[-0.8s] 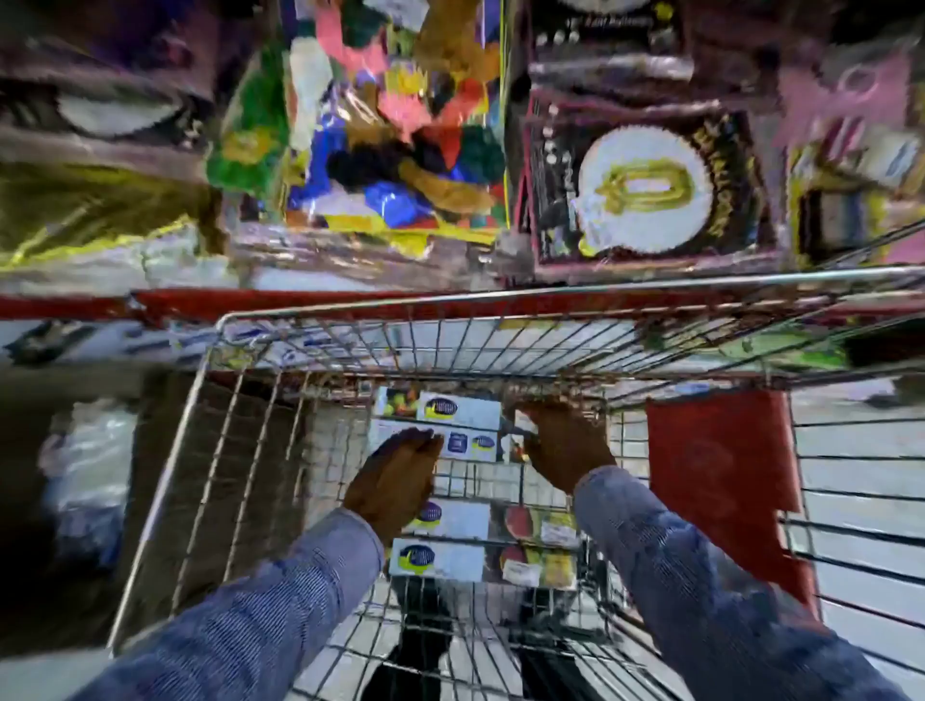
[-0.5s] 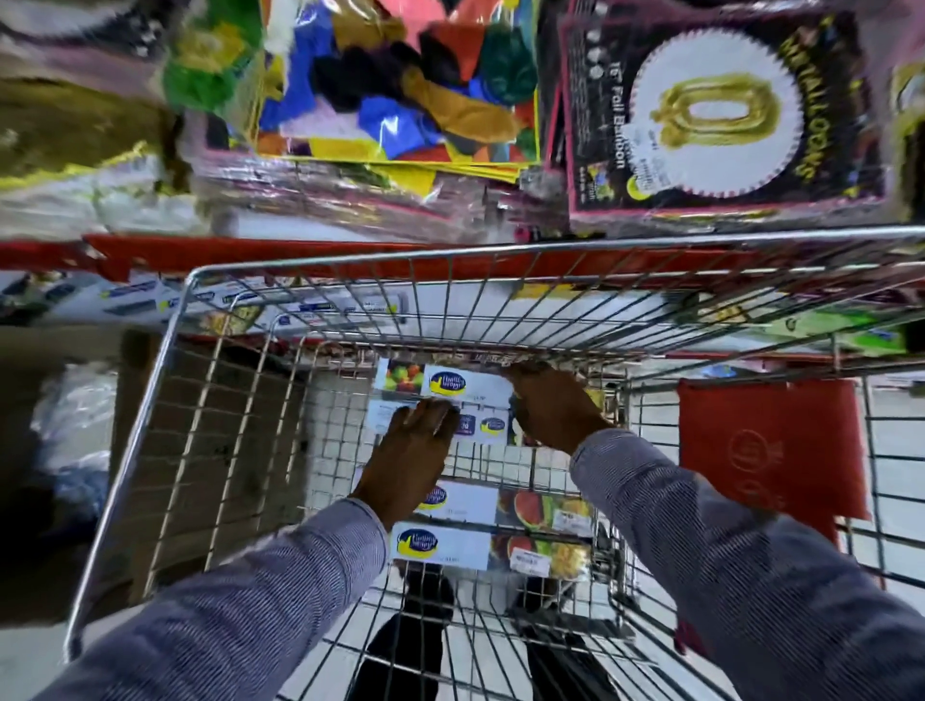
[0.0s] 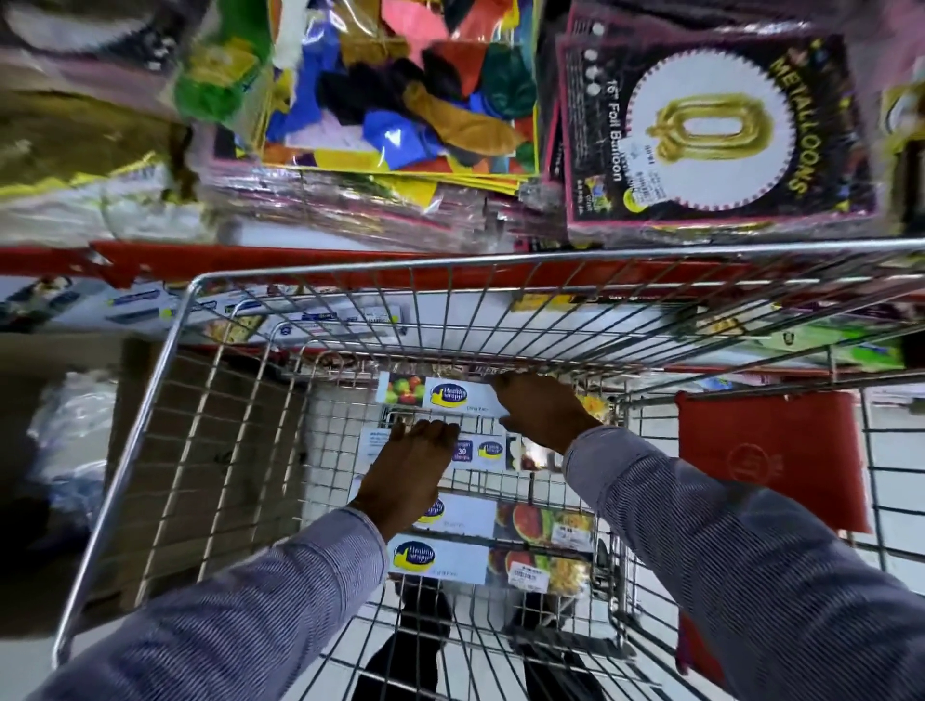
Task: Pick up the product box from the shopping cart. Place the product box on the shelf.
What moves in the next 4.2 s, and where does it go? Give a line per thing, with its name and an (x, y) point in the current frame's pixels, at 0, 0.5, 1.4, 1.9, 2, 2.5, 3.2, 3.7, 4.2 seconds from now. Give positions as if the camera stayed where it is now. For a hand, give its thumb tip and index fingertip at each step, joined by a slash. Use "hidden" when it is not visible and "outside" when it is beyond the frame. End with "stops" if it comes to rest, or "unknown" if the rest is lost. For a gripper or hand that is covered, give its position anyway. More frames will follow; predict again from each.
light blue Healthy Wrapp box: (488, 397) (482, 297) hidden hidden hidden hidden hidden hidden hidden
light blue Healthy Wrapp box: (470, 451) (466, 430) hidden hidden hidden hidden hidden hidden hidden
left hand: (424, 471)/(452, 414) (316, 548)/(395, 390) unknown
right hand: (508, 415)/(496, 372) (550, 359)/(544, 261) unknown

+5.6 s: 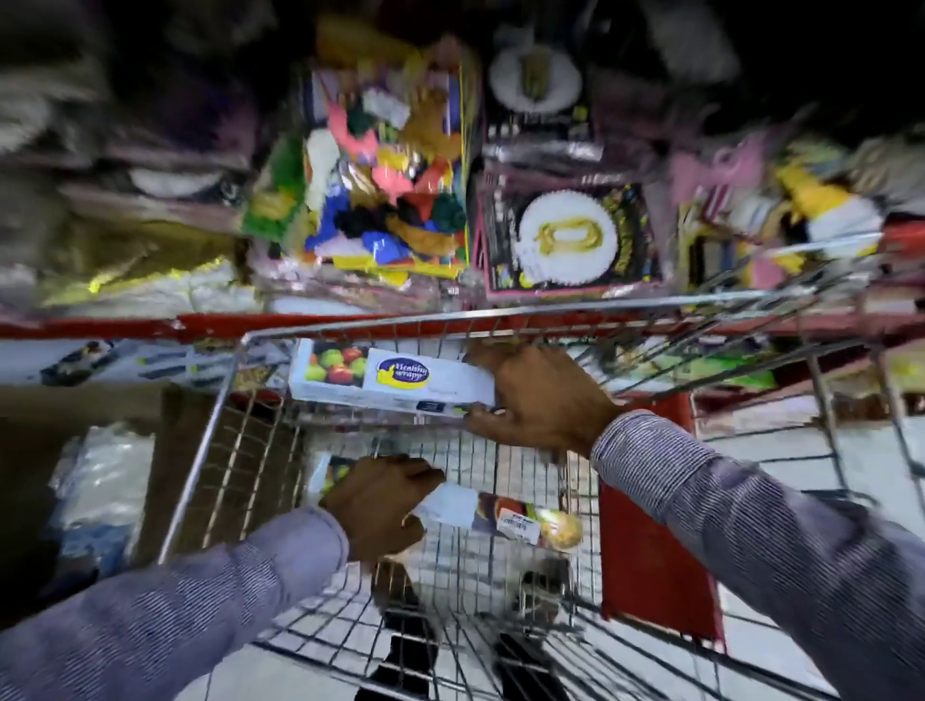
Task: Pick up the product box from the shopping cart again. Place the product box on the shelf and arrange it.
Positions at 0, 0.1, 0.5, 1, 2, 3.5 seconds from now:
light blue Healthy Wrapp box: (441, 384) (422, 324) hidden hidden outside outside
light blue Healthy Wrapp box: (448, 504) (444, 482) hidden hidden hidden outside
left hand: (416, 521)/(437, 472) (411, 505)/(430, 442) (349, 186)/(367, 26) outside outside outside
right hand: (463, 413)/(463, 361) (452, 362)/(454, 294) unknown

